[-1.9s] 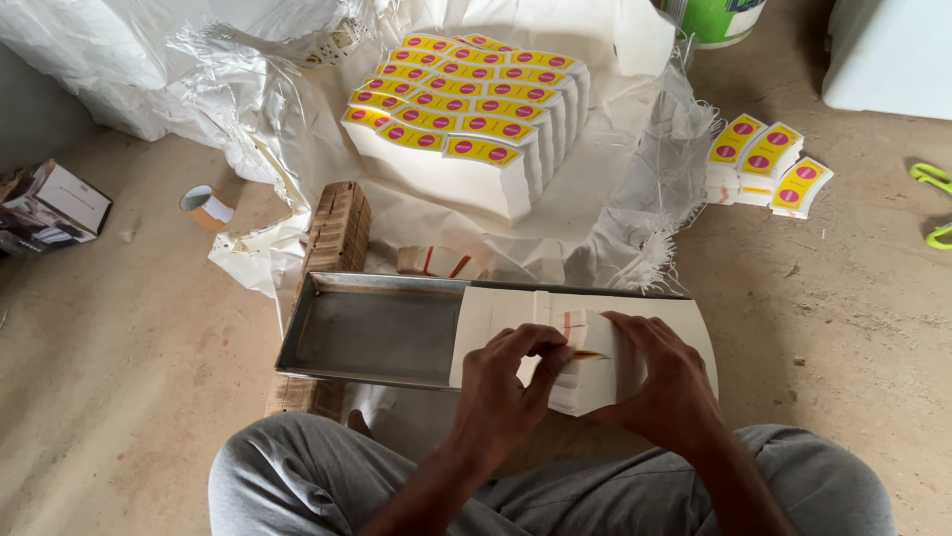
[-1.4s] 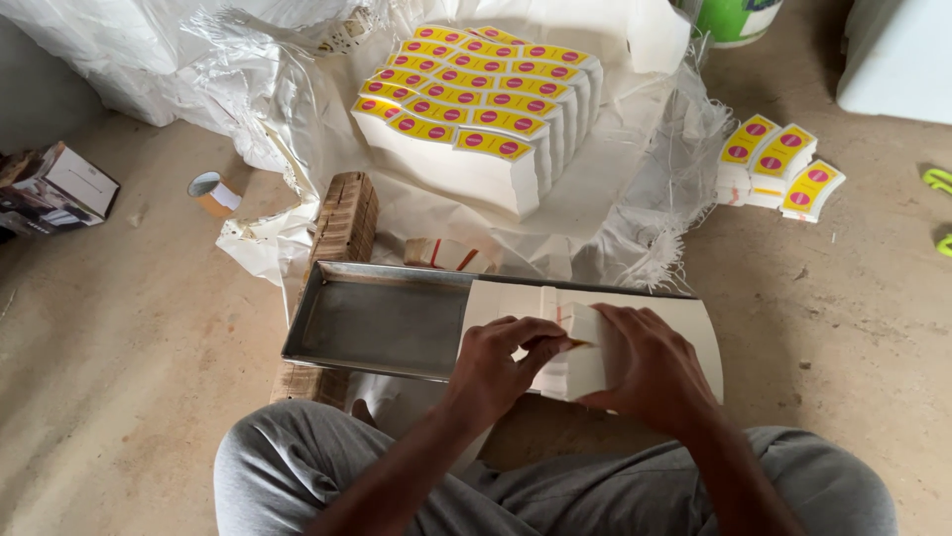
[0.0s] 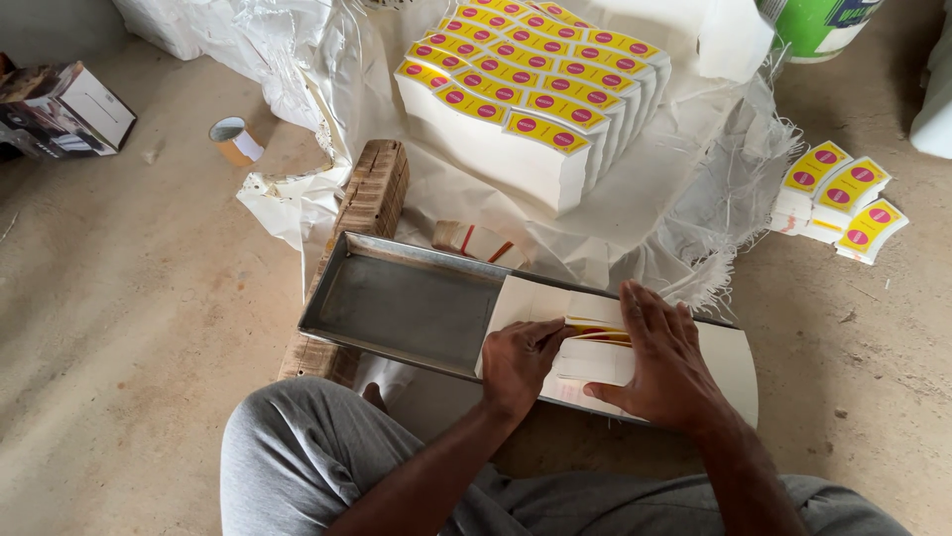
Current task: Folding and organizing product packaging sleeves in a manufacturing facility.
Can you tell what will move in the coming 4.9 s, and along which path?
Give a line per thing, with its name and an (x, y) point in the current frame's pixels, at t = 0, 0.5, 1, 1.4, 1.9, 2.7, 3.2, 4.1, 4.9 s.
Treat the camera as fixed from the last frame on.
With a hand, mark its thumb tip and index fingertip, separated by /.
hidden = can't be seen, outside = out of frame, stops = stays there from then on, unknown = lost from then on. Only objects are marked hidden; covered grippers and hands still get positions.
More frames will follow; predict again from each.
left hand: (569, 333)/(562, 317) (571, 332)/(567, 320) (570, 323)/(562, 322) (571, 325)/(565, 314) (571, 319)/(564, 314) (573, 313)/(560, 309) (568, 311)/(559, 315) (568, 378)/(552, 342) (559, 369)/(546, 346)
right hand: (588, 390)/(629, 280) (588, 394)/(628, 280) (588, 392)/(621, 280) (589, 391)/(617, 280) (590, 392)/(612, 283) (589, 396)/(606, 285) (589, 396)/(606, 286) (580, 383)/(611, 284) (579, 392)/(613, 284)

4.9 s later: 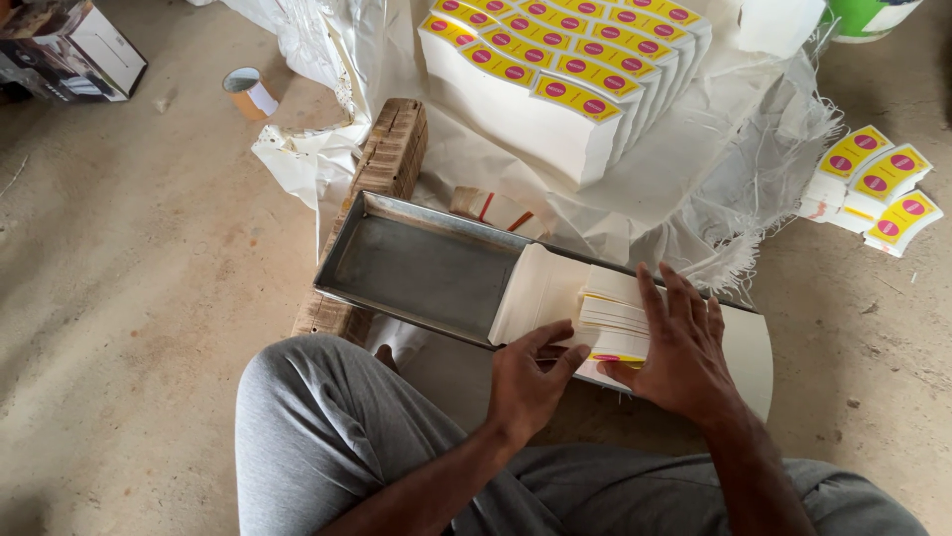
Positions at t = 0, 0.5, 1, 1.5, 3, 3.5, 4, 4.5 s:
left hand: (581, 346)/(568, 322) (574, 339)/(573, 334) (570, 338)/(581, 332) (581, 336)/(576, 324) (593, 350)/(582, 336) (598, 347)/(588, 330) (591, 343)/(596, 334) (598, 337)/(589, 333)

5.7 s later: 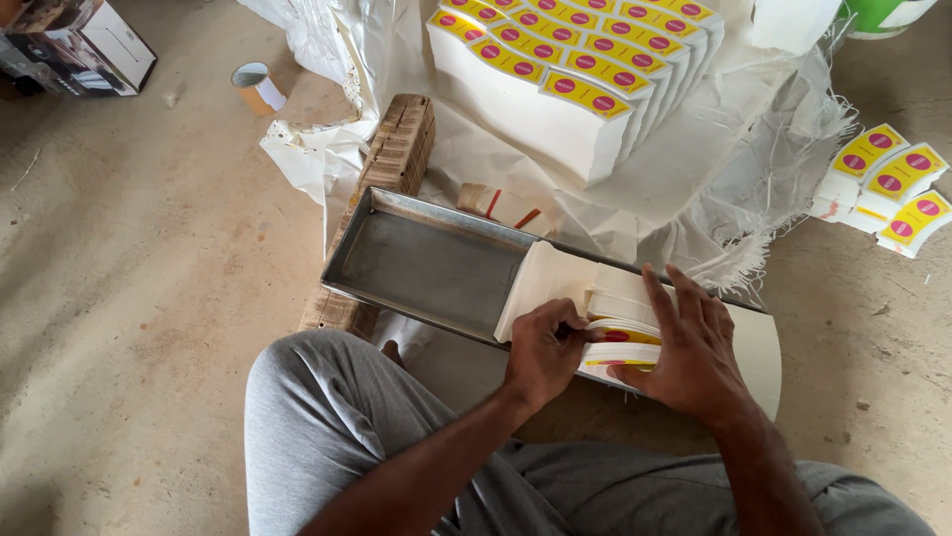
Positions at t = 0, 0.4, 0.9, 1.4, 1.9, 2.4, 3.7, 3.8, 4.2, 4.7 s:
stack of white sleeves with yellow and pink print: (625, 320) (625, 319) (625, 320) (626, 322) (626, 321) (627, 318) (628, 318) (629, 318) (644, 317) outside
left hand: (588, 328)/(578, 330) (600, 328)/(576, 321) (589, 326)/(583, 316) (598, 328)/(584, 322) (603, 329)/(590, 328) (572, 317)/(583, 300) (594, 357)/(579, 361) (594, 355)/(576, 346) (637, 365)/(639, 262) outside/(910, 473)
right hand: (609, 376)/(647, 264) (610, 376)/(650, 266) (608, 376)/(646, 264) (610, 377)/(648, 265) (610, 376)/(648, 265) (611, 374)/(653, 267) (613, 371)/(652, 267) (614, 371)/(654, 269) (627, 363)/(664, 283) outside

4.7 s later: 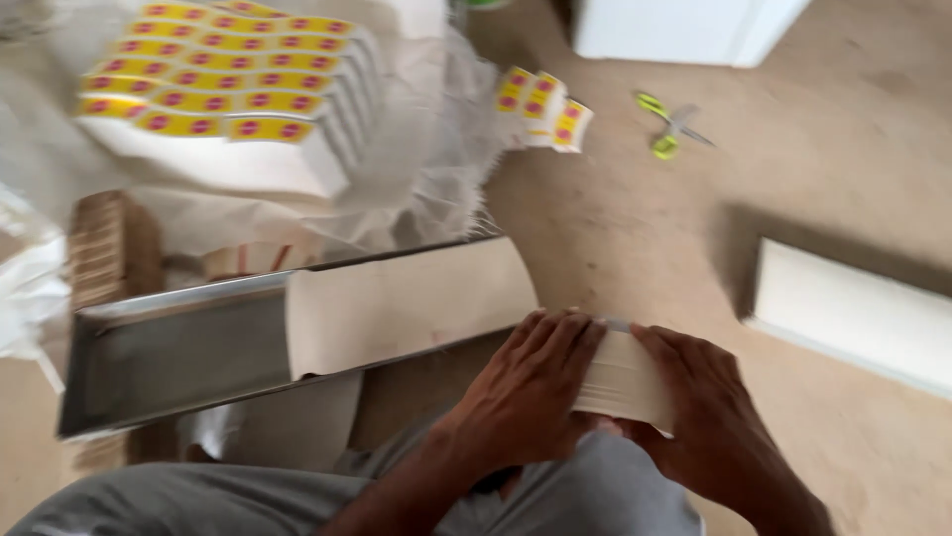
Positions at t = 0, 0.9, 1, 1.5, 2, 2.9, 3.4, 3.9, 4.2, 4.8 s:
stack of white sleeves with yellow and pink print: (622, 375) (628, 389) (631, 383) (644, 385) (645, 383) (646, 385) (649, 382) (667, 377) (408, 280) (277, 318)
left hand: (601, 417)/(593, 322) (588, 414)/(590, 328) (576, 405)/(586, 321) (596, 417)/(593, 316) (633, 439)/(593, 325) (629, 434)/(595, 327) (626, 429)/(601, 325) (627, 429)/(632, 340) (424, 328)/(367, 269) (313, 324)/(218, 312)
right hand: (613, 424)/(638, 320) (614, 434)/(669, 337) (623, 433)/(678, 339) (638, 434)/(713, 352) (620, 439)/(704, 351) (764, 442)/(748, 394) (646, 426)/(705, 332) (643, 402)/(655, 311) (529, 309)/(539, 227) (509, 276)/(517, 253)

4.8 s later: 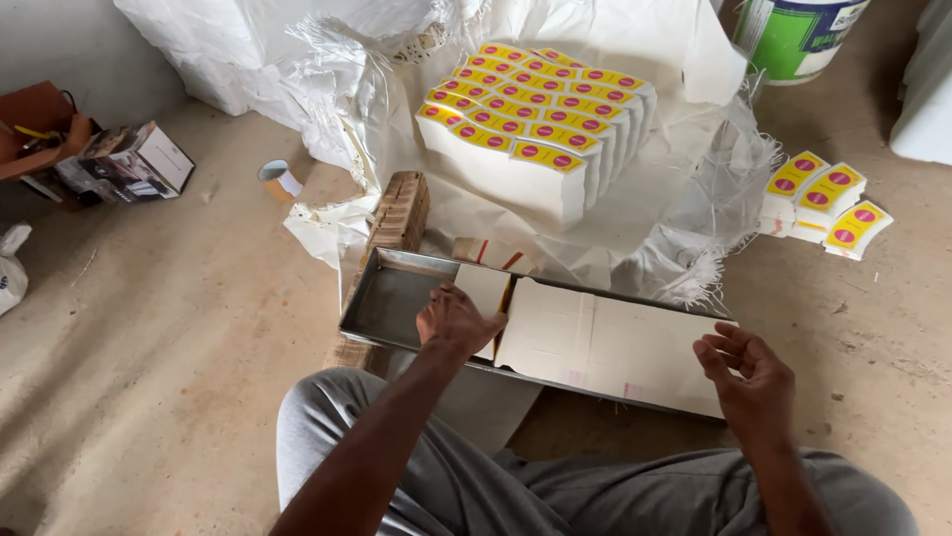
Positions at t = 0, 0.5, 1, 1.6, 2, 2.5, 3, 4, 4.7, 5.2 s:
stack of white sleeves with yellow and pink print: (479, 302) (475, 314) (458, 317) (462, 319) (460, 318) (454, 311) (444, 305) (432, 315) (431, 310) (432, 307)
left hand: (505, 318)/(441, 282) (488, 265)/(477, 269) (501, 282)/(499, 282) (501, 263)/(495, 274) (504, 257)/(496, 271) (464, 271)/(453, 277) (458, 309)/(440, 328) (454, 321)/(442, 329) stops
right hand: (702, 347)/(718, 329) (573, 304)/(571, 293) (522, 279)/(513, 280) (519, 277)/(515, 276) (512, 280)/(512, 282) (492, 292)/(509, 271) (480, 269)/(481, 272) (464, 272)/(463, 266) (477, 273)/(486, 265) (485, 274)/(495, 263)

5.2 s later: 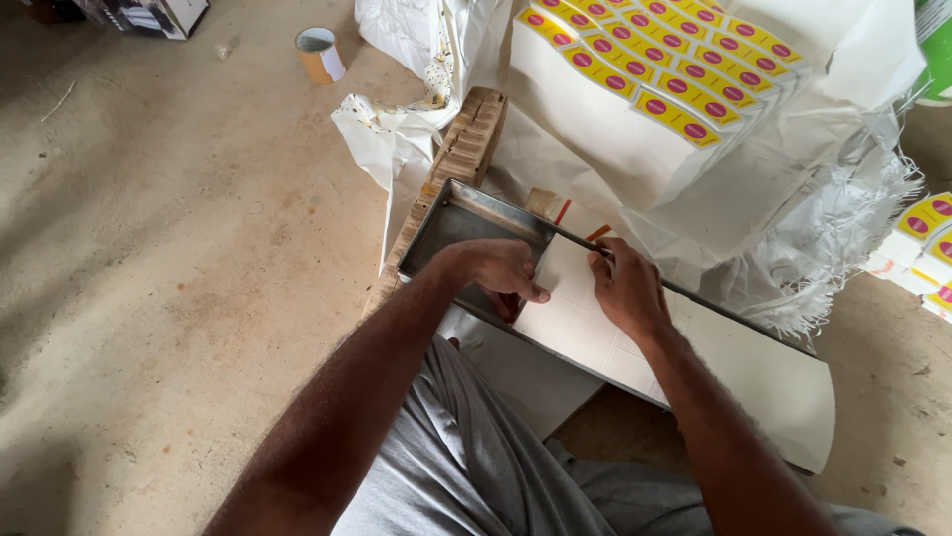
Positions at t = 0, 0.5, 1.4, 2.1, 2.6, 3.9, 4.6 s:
stack of white sleeves with yellow and pink print: (555, 295) (556, 295) (568, 310) (529, 311) (545, 301) stops
stack of yellow sleeves with pink circles: (942, 250) (942, 250) (942, 250) (942, 250) outside outside (928, 483)
left hand: (548, 298)/(528, 304) (548, 300)/(528, 305) (557, 296)/(517, 316) (503, 276)/(484, 282) (825, 207)/(780, 217) (940, 227)/(894, 217) (941, 527)/(912, 414)
right hand: (592, 255)/(602, 242) (568, 351)/(608, 253) (699, 303)/(728, 271) outside outside/(950, 273) outside (926, 509)/(903, 482)

